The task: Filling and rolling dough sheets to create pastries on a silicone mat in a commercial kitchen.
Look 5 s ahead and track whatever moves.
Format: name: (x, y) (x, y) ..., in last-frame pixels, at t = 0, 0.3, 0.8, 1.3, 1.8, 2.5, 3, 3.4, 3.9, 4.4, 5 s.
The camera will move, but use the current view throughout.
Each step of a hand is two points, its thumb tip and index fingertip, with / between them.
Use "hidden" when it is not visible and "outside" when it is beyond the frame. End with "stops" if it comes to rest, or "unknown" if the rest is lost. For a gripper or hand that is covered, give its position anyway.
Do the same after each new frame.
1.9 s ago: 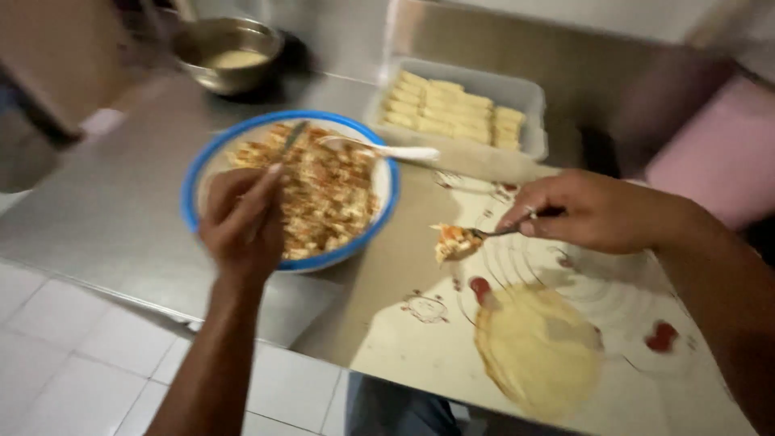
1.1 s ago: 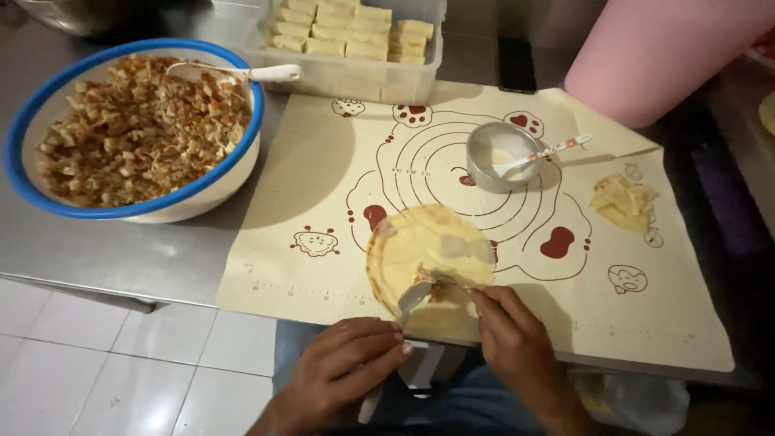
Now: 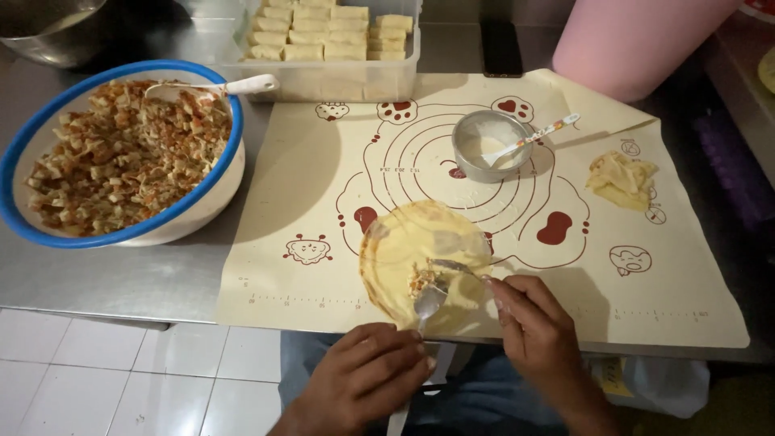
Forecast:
metal spoon: (420, 327) (408, 321) (396, 331) (378, 316) (372, 302) (369, 281) (390, 278) (340, 260) (266, 229) (257, 235) (262, 237)
metal spoon: (475, 275) (472, 280) (489, 283) (496, 276) (458, 297) (472, 302) (474, 295) (471, 288) (399, 130) (235, 131) (242, 144)
left hand: (418, 381)/(431, 361) (399, 387)/(419, 359) (388, 371)/(400, 351) (360, 370)/(384, 338) (363, 339)/(374, 324) (352, 307)/(359, 295) (373, 301)/(383, 289) (320, 299)/(327, 288) (253, 250)/(257, 238) (254, 248)/(253, 236) (260, 251)/(258, 238)
right hand: (505, 302)/(488, 278) (502, 304)/(486, 282) (514, 314)/(500, 286) (522, 309)/(508, 279) (487, 319)/(474, 295) (497, 320)/(483, 303) (498, 317)/(485, 296) (499, 303)/(483, 286) (432, 143)/(414, 133) (250, 125)/(265, 130) (261, 133)/(270, 145)

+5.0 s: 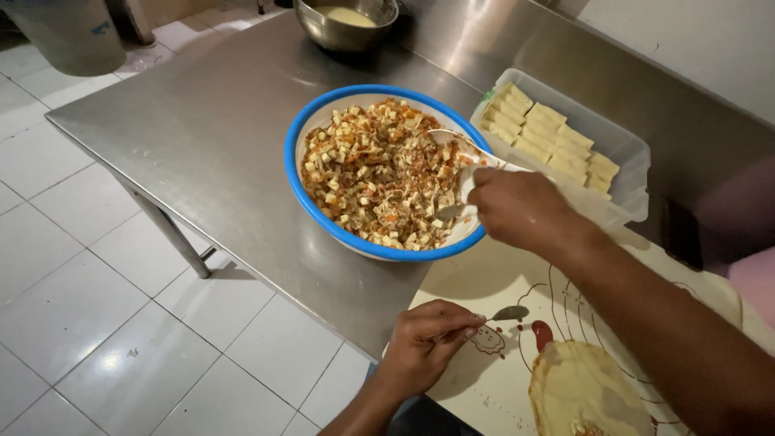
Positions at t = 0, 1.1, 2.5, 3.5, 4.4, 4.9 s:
metal spoon: (487, 320) (491, 319) (525, 346) (310, 267) (321, 272) (414, 308)
metal spoon: (465, 206) (509, 185) (654, 351) (428, 207) (470, 198) (590, 288)
left hand: (475, 330)/(483, 318) (475, 327)/(486, 317) (526, 368)/(521, 368) (287, 299)/(290, 288) (295, 307)/(300, 299) (387, 339)/(397, 326)
right hand: (493, 210)/(489, 221) (539, 184)/(523, 184) (680, 376)/(659, 360) (461, 212)/(441, 214) (495, 197)/(481, 200) (619, 292)/(599, 293)

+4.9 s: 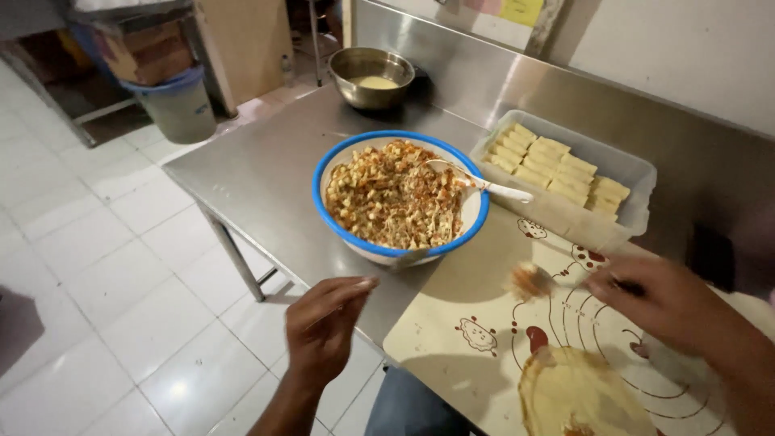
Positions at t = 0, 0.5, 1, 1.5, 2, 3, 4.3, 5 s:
metal spoon: (385, 274) (559, 365) (620, 407) (612, 422) (610, 429) (575, 435) (561, 394) (559, 408)
metal spoon: (569, 285) (618, 356) outside (647, 428) (646, 425) outside outside outside
portion of chopped filling: (578, 430) (578, 430) (578, 430) (589, 430) outside (592, 433) outside outside
left hand: (365, 296)/(371, 285) (549, 374)/(561, 363) (609, 426)/(621, 418) outside outside outside (545, 394)/(554, 391) (541, 412)/(550, 413)

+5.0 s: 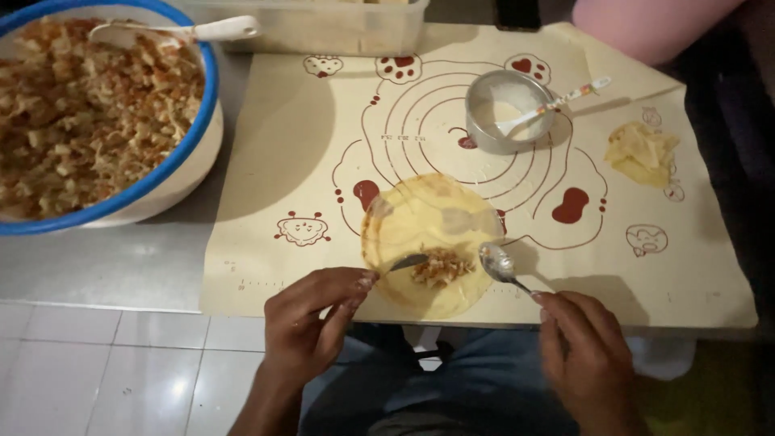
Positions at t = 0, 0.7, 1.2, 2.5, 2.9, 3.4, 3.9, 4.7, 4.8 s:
metal spoon: (383, 272) (372, 274) (174, 212) (97, 171) stops
metal spoon: (518, 283) (501, 285) (447, 177) hidden hidden hidden hidden hidden hidden
thin yellow dough sheet: (432, 246) (432, 246) (432, 246) (429, 258) (425, 257) (410, 246) (416, 236) (424, 223) (429, 223)
left hand: (358, 294)/(367, 290) (342, 311)/(354, 303) (177, 252)/(176, 245) (482, 227)/(491, 228) (478, 215)/(495, 226) (429, 209)/(440, 212) (365, 210)/(368, 209) (379, 205)/(381, 193) (387, 203)/(395, 187)
right hand: (547, 313)/(539, 293) (525, 319)/(519, 299) (461, 199)/(450, 187) (497, 282)/(526, 246) (460, 270)/(480, 261) (428, 280)/(438, 270) (395, 330)/(404, 321) (405, 292)/(392, 278) (409, 288)/(401, 273)

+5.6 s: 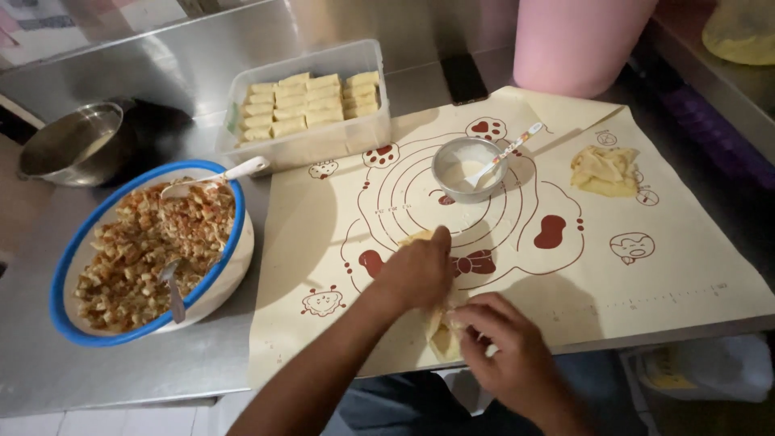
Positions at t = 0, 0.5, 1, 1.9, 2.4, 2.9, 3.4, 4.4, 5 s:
thin yellow dough sheet: (441, 309) (438, 287) stops
left hand: (442, 260)/(439, 255) (374, 234)/(378, 209) (399, 247)/(399, 208) (370, 197)/(366, 186) (373, 193)/(372, 192) (365, 199)/(368, 191) (362, 197)/(366, 188) (350, 189)/(351, 172) (371, 314)/(367, 285)
right hand: (462, 329)/(453, 316) (501, 276)/(482, 263) (502, 178)/(472, 164) (507, 140)/(483, 131) (516, 168)/(509, 157) (509, 235)/(459, 230) (498, 237)/(449, 231) (456, 224)/(402, 230) (464, 200)/(405, 196)

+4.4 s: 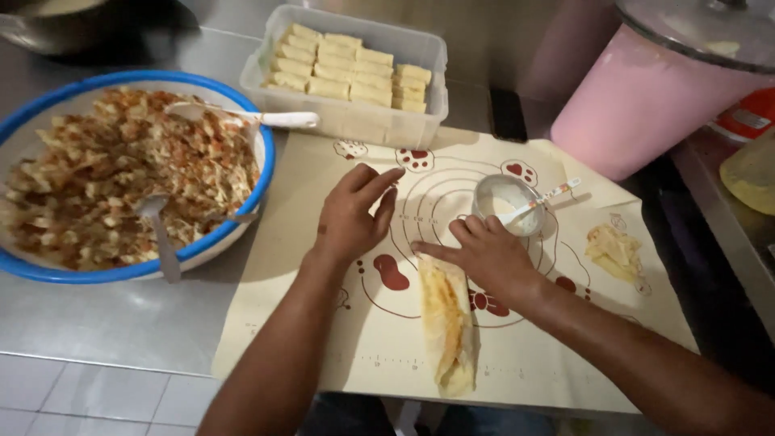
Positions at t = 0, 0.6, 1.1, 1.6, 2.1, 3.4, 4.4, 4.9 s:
thin yellow dough sheet: (448, 322) (448, 322) (448, 322) (450, 327) (451, 324) (454, 309) (448, 298) (449, 291)
left hand: (391, 191)/(402, 175) (395, 339)/(409, 310) (416, 379)/(433, 364) (448, 396)/(447, 387) (452, 389)/(448, 386) (447, 331)/(447, 326) (441, 337)/(449, 318) (443, 313)/(445, 297)
right hand: (472, 260)/(416, 248) (491, 241)/(433, 216) (508, 362)/(504, 320) (466, 401)/(459, 383) (469, 404)/(466, 384) (479, 356)/(478, 353) (471, 333)/(462, 318) (461, 332)/(452, 313)

